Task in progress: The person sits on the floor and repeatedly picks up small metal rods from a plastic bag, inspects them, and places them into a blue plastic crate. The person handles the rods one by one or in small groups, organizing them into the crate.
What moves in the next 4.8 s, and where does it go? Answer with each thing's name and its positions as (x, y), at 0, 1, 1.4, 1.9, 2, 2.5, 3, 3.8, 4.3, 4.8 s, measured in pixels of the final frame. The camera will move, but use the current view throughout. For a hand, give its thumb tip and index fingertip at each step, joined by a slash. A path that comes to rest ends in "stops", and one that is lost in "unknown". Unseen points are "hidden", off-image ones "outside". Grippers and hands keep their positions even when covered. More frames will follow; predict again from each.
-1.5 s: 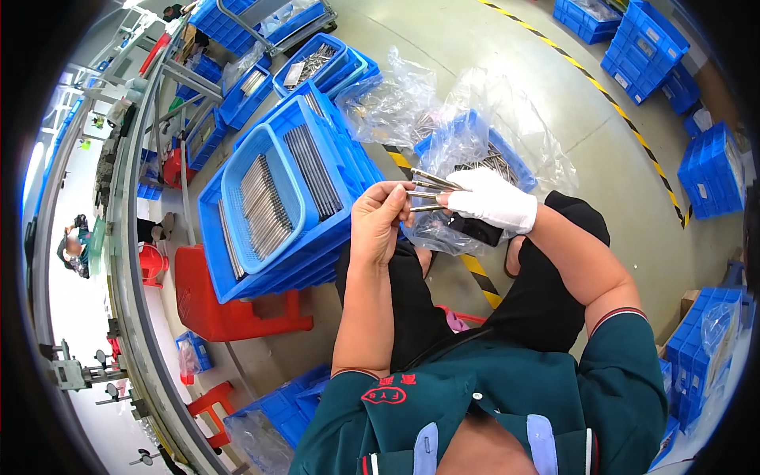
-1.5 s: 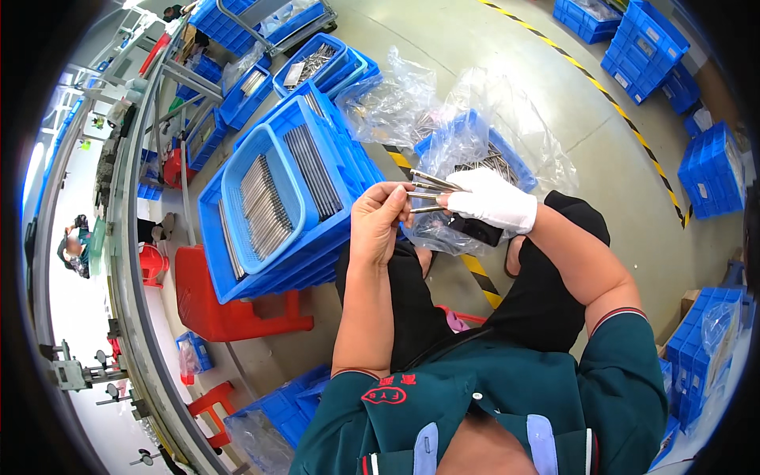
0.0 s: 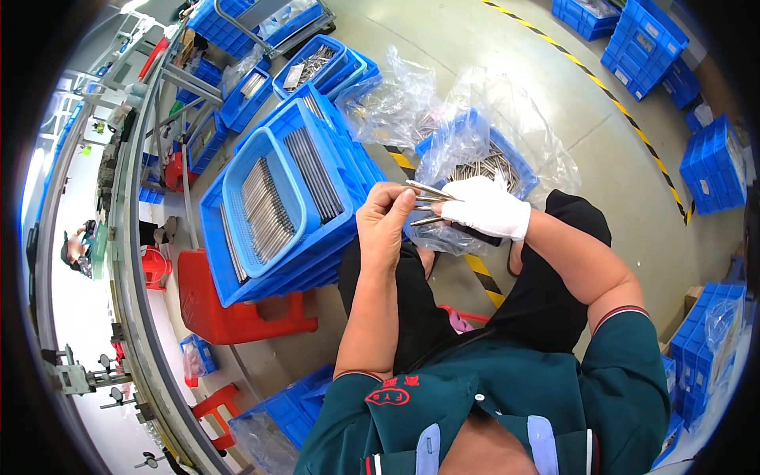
bunch of metal rods: (432, 203) (428, 216) (381, 175) (261, 190) (260, 192) (258, 201) (258, 205) (264, 201) (259, 207) (260, 222)
left hand: (410, 193)/(412, 194) (404, 192)/(408, 192) (425, 190)/(430, 196) (437, 188)/(442, 192) (435, 193)/(439, 195) (432, 199)/(432, 193) (439, 199)/(434, 187) (434, 197)/(437, 192) (439, 201)/(436, 189) (440, 196)/(436, 184)
right hand: (438, 211)/(449, 213) (441, 221)/(455, 221) (391, 188)/(395, 189) (267, 191)/(272, 184) (266, 193)/(270, 187) (263, 194)/(263, 196) (265, 201)/(263, 205) (273, 188)/(276, 187) (269, 189)/(267, 191) (272, 206)/(273, 209)

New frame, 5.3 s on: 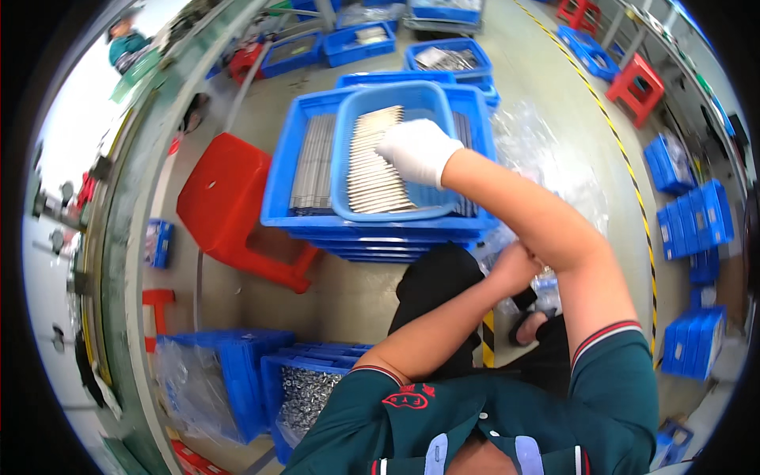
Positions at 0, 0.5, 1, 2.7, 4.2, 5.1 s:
left hand: (547, 257)/(545, 251) (533, 242)/(534, 246) (540, 251)/(538, 256) (538, 254)/(536, 263) (547, 257)/(546, 265) (553, 226)/(555, 239)
right hand: (402, 154)/(396, 154) (569, 188)/(569, 186) (516, 257)/(517, 258) (513, 239)/(514, 245) (525, 269)/(525, 267) (549, 281)/(547, 283)

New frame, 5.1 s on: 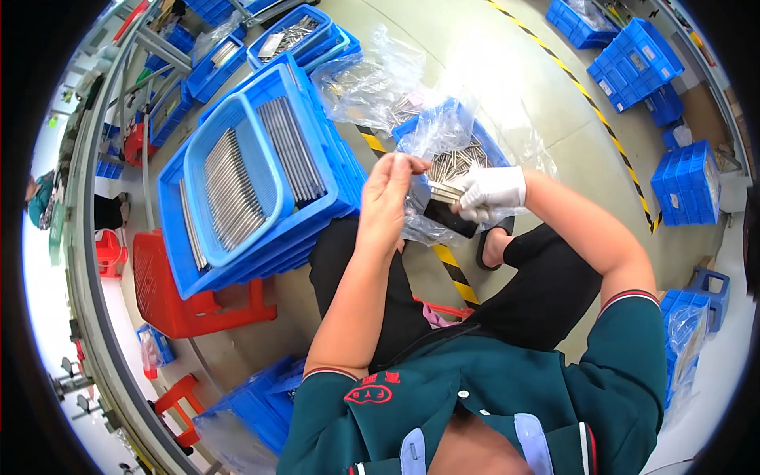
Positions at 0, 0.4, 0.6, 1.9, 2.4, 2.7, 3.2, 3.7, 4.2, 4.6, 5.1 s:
bunch of metal rods: (446, 192) (443, 218) (442, 213) (428, 165) (424, 163) (418, 170) (420, 163) (425, 164) (427, 162) (424, 174) (424, 176)
left hand: (405, 158)/(421, 168) (442, 179)/(442, 188) (435, 174)/(429, 180) (375, 157)/(395, 165) (377, 164)/(397, 169) (371, 164)/(389, 169) (380, 166)/(398, 176) (397, 172)/(406, 182) (389, 171)/(397, 174) (392, 172)/(399, 178) (399, 177)/(401, 192)
right hand: (458, 208)/(459, 211) (439, 242)/(445, 241) (442, 238)/(448, 235) (438, 173)/(446, 188) (434, 171)/(436, 180) (428, 178)/(431, 184) (435, 175)/(438, 171) (437, 174)/(438, 169) (440, 170)/(443, 166) (437, 179)/(441, 173) (440, 180)/(442, 176)

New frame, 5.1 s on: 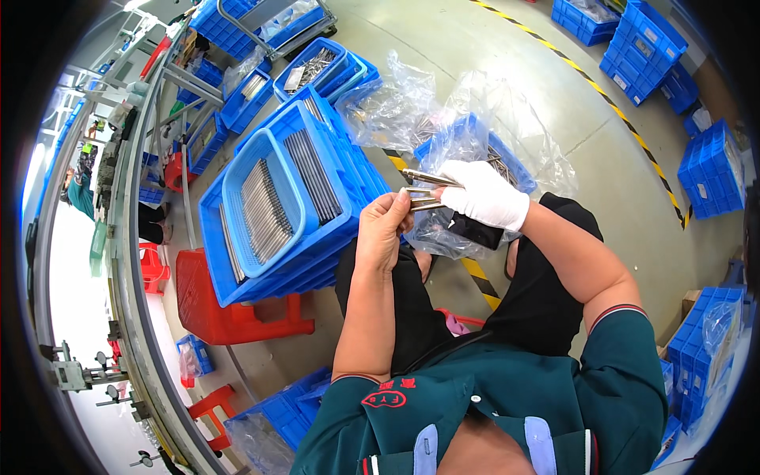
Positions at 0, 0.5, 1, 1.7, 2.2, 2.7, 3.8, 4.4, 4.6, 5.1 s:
bunch of metal rods: (429, 191) (428, 190) (429, 195) (429, 197) (426, 204) (429, 210) (426, 202) (423, 203) (424, 201) (425, 214)
left hand: (406, 194)/(410, 207) (399, 191)/(407, 197) (401, 193)/(407, 201) (401, 196)/(407, 201) (394, 188)/(402, 193) (413, 206)/(411, 208) (404, 200)/(408, 202) (405, 200)/(407, 206) (404, 198)/(407, 198) (398, 200)/(402, 201)
right hand: (441, 193)/(446, 189) (439, 194)/(447, 188) (440, 201)/(447, 198) (437, 202)/(445, 201) (429, 205)/(445, 215) (434, 212)/(451, 215) (430, 202)/(445, 207) (426, 204)/(440, 205) (428, 201)/(441, 204) (427, 216)/(444, 224)

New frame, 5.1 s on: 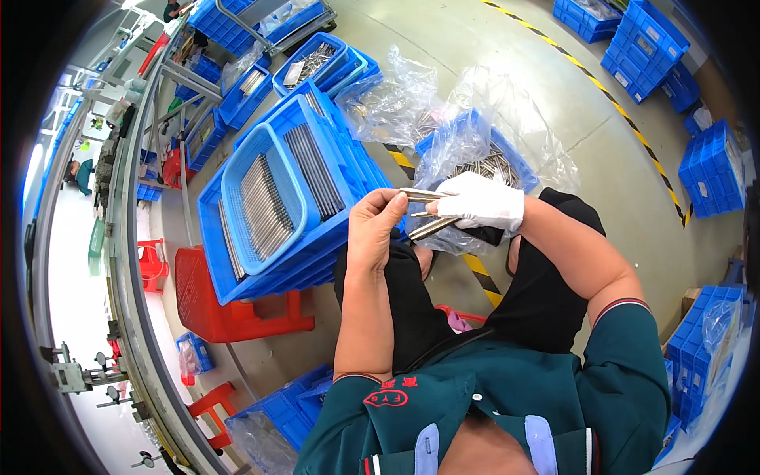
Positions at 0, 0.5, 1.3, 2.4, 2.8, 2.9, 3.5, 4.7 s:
bunch of metal rods: (430, 210) (433, 215) (439, 224) (431, 221) (434, 215) (433, 218) (427, 230) (428, 192)
left hand: (403, 196)/(406, 197) (410, 203)/(411, 204) (409, 205)/(411, 203) (400, 195)/(412, 197) (411, 196)/(415, 193) (410, 194)/(413, 195) (399, 179)/(416, 187) (409, 175)/(426, 163)
right hand: (432, 212)/(449, 220) (432, 215)/(451, 222) (440, 225)/(461, 230) (435, 223)/(452, 231) (440, 219)/(446, 221) (438, 217)/(453, 224) (424, 248)/(432, 243) (415, 153)/(412, 169)

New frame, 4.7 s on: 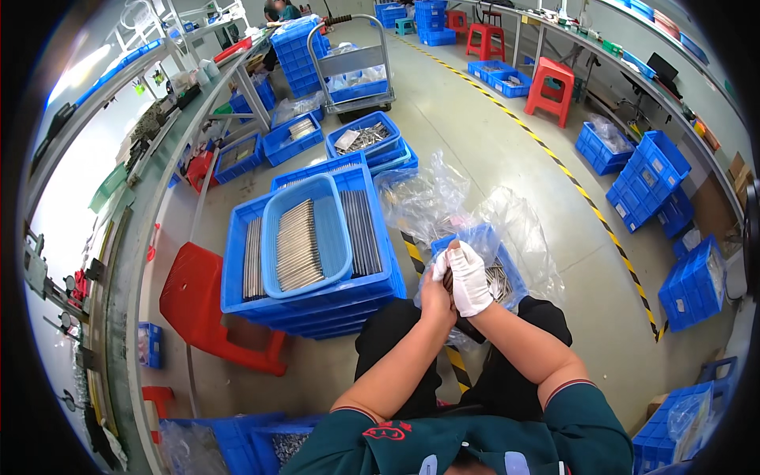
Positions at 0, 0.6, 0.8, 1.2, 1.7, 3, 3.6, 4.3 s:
bunch of metal rods: (449, 279) (454, 300) (457, 306) (441, 284) (461, 267) (466, 261) (457, 268) (453, 274)
left hand: (434, 263)/(450, 257) (444, 261)/(435, 266) (451, 263)/(442, 266) (426, 253)/(425, 258) (427, 259)/(441, 263) (438, 268)/(444, 263) (433, 263)/(439, 266) (439, 270)/(442, 278)
right hand: (452, 245)/(445, 257) (453, 286)/(448, 307) (451, 292)/(443, 313) (447, 295)/(446, 305) (466, 276)/(467, 285) (468, 274)/(466, 274) (462, 277)/(464, 287) (457, 280)/(460, 283)

